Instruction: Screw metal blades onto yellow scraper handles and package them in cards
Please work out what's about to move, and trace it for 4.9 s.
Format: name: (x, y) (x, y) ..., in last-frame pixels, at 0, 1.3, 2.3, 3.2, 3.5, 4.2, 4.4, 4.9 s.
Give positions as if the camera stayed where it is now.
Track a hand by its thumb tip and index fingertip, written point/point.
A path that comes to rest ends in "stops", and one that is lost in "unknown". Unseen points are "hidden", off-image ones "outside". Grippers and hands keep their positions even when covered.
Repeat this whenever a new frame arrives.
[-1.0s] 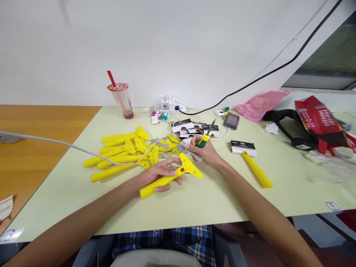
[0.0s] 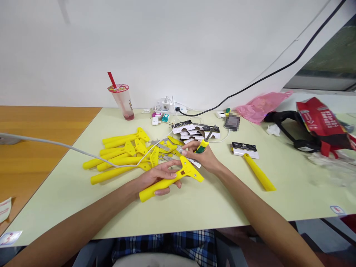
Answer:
yellow scraper handle: (170, 180) (167, 173) (156, 160) (172, 151) (182, 144) (179, 144) stops
green and yellow screwdriver: (204, 145) (202, 146) (201, 138) (211, 103) (225, 94) (209, 103) (209, 104) (206, 104)
metal scraper blade: (183, 151) hidden (171, 138) (181, 129) (193, 125) (189, 125) (189, 125) (186, 123)
left hand: (178, 176)/(184, 167) (173, 167)/(178, 156) (160, 152)/(159, 142) (176, 142)/(172, 134) (187, 136)/(182, 128) (184, 137)/(180, 130) (184, 137)/(180, 129) (180, 136)/(177, 127)
right hand: (182, 153)/(183, 150) (182, 152)/(183, 152) (191, 139)/(191, 142) (204, 110)/(204, 102) (219, 99)/(218, 93) (206, 108)/(203, 102) (206, 109)/(203, 103) (199, 107)/(198, 106)

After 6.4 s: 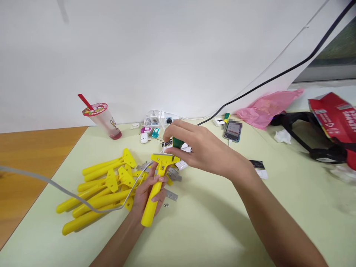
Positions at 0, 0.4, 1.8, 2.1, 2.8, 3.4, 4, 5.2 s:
yellow scraper handle: (157, 187) (158, 188) (159, 186) (162, 190) stops
green and yellow screwdriver: (177, 142) (182, 145) (174, 141) (173, 141) (172, 141) (170, 145) (169, 145) (177, 147)
metal scraper blade: (164, 154) (166, 155) (167, 155) (171, 157) (171, 158) hidden hidden hidden
left hand: (160, 177)/(156, 160) (162, 179)/(159, 161) (160, 175)/(158, 162) (165, 179)/(162, 163) (166, 179)/(163, 164) stops
right hand: (169, 149)/(165, 146) (174, 145)/(169, 148) (169, 151)/(163, 143) (165, 152)/(162, 141) (163, 153)/(160, 139) (161, 156)/(159, 145) (161, 154)/(160, 147) (154, 149)/(174, 144)

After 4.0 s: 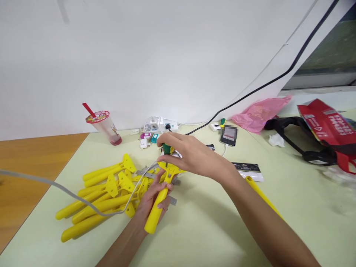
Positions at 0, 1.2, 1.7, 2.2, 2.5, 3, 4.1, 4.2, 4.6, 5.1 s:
yellow scraper handle: (162, 194) (163, 194) (160, 189) (147, 193) (145, 193) (147, 195) (149, 191) (150, 190) (162, 194) (167, 201)
green and yellow screwdriver: (167, 149) (175, 151) (184, 148) (186, 148) (182, 151) (181, 153) (182, 150) (184, 143) (208, 137) (184, 151)
metal scraper blade: hidden hidden hidden (159, 159) (157, 160) (157, 162) (157, 158) (158, 155) (174, 162) hidden
left hand: (166, 183)/(163, 170) (168, 182)/(162, 168) (163, 179)/(159, 167) (146, 187)/(150, 160) (143, 187)/(150, 159) (144, 189)/(152, 165) (146, 185)/(147, 160) (148, 182)/(146, 159) (163, 182)/(163, 165) (170, 189)/(169, 171)
right hand: (160, 158)/(159, 151) (153, 153)/(172, 148) (161, 144)/(180, 145) (172, 173)/(179, 158) (171, 181)/(180, 158) (173, 178)/(178, 159) (171, 170)/(176, 157) (169, 158)/(176, 151) (220, 101)/(193, 137) (187, 118)/(186, 148)

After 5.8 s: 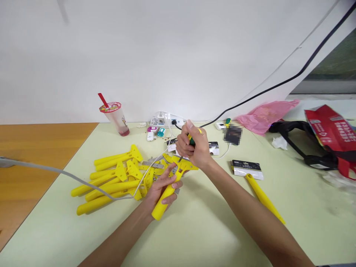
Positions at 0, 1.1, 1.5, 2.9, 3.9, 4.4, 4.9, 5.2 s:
yellow scraper handle: (172, 187) (172, 186) (170, 184) (166, 178) (163, 175) stops
green and yellow screwdriver: (192, 142) (189, 140) (181, 138) (173, 134) (185, 133) stops
left hand: (176, 175)/(175, 162) (175, 174)/(175, 162) (174, 173)/(172, 161) (167, 167)/(166, 157) (162, 166)/(161, 152) stops
right hand: (187, 120)/(190, 143) (188, 115)/(190, 139) (176, 126)/(174, 133) (170, 143)/(163, 127) (178, 142)/(180, 127) (175, 145)/(182, 130) stops

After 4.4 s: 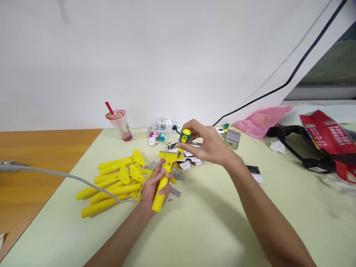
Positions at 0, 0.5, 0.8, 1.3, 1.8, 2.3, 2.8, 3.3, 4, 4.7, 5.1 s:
yellow scraper handle: (165, 179) (164, 179) (165, 179) (165, 179) (165, 179) (165, 179) (156, 175) (144, 141) (139, 114) (43, 77) (65, 78)
green and yellow screwdriver: (185, 137) (184, 137) (184, 137) (185, 137) (186, 137) (190, 143) (221, 127) (203, 132) (195, 141) (191, 129) (201, 143)
metal scraper blade: (171, 152) (171, 152) (171, 152) (172, 152) (172, 153) (171, 152) (163, 144) (153, 105) (157, 99) outside outside
black and white packaging card: hidden hidden hidden hidden hidden hidden hidden hidden (190, 146) (152, 126) (152, 138)
left hand: (164, 169)/(163, 156) (165, 169)/(163, 157) (165, 169)/(163, 156) (164, 169)/(163, 157) (165, 169)/(164, 157) (165, 170)/(163, 157) (154, 169)/(153, 151) (150, 143)/(146, 120) (138, 122)/(150, 101) (55, 81)/(59, 62) (55, 77)/(82, 61)
right hand: (176, 148)/(182, 134) (175, 149)/(183, 135) (176, 148)/(182, 134) (176, 148)/(184, 134) (177, 147)/(180, 131) (175, 145)/(192, 142) (209, 118)/(225, 125) (195, 135)/(204, 136) (187, 146)/(195, 147) (172, 129)/(172, 125) (181, 145)/(175, 140)

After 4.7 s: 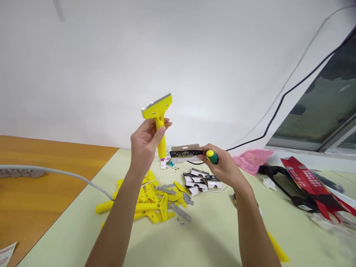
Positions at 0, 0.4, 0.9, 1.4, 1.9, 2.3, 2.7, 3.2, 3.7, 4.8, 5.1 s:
yellow scraper handle: (160, 124) (193, 135) (239, 162) hidden hidden hidden hidden hidden (248, 227) (238, 216) hidden
green and yellow screwdriver: (212, 156) (222, 165) (231, 166) (214, 172) (200, 176) (202, 171) (214, 169) (219, 172) (258, 196) (166, 200) (190, 188)
metal scraper blade: (156, 101) (164, 107) (186, 124) (185, 148) (177, 168) hidden hidden hidden hidden hidden hidden
black and white packaging card: (185, 151) (199, 164) (214, 153) (214, 157) (202, 197) (206, 193) (209, 184) (217, 193) (243, 204) (241, 201) (241, 201)
yellow scraper handle: hidden hidden hidden hidden hidden hidden hidden hidden hidden (151, 205) (172, 195)
left hand: (167, 127)/(166, 118) (179, 129)/(180, 121) (198, 143)/(194, 138) (191, 161)/(188, 153) (185, 177)/(171, 180) (190, 174)/(183, 175) (193, 167)/(193, 157) (197, 174)/(197, 173) (191, 168)/(189, 167) (194, 172)/(190, 174) (203, 175)/(197, 178)
right hand: (201, 155)/(198, 153) (209, 166)/(205, 162) (215, 164)/(209, 156) (212, 175)/(199, 164) (202, 180)/(189, 175) (198, 174)/(192, 170) (202, 169)/(203, 163) (208, 178)/(209, 178) (246, 202)/(250, 201) (161, 209)/(163, 203) (191, 191)/(191, 192)

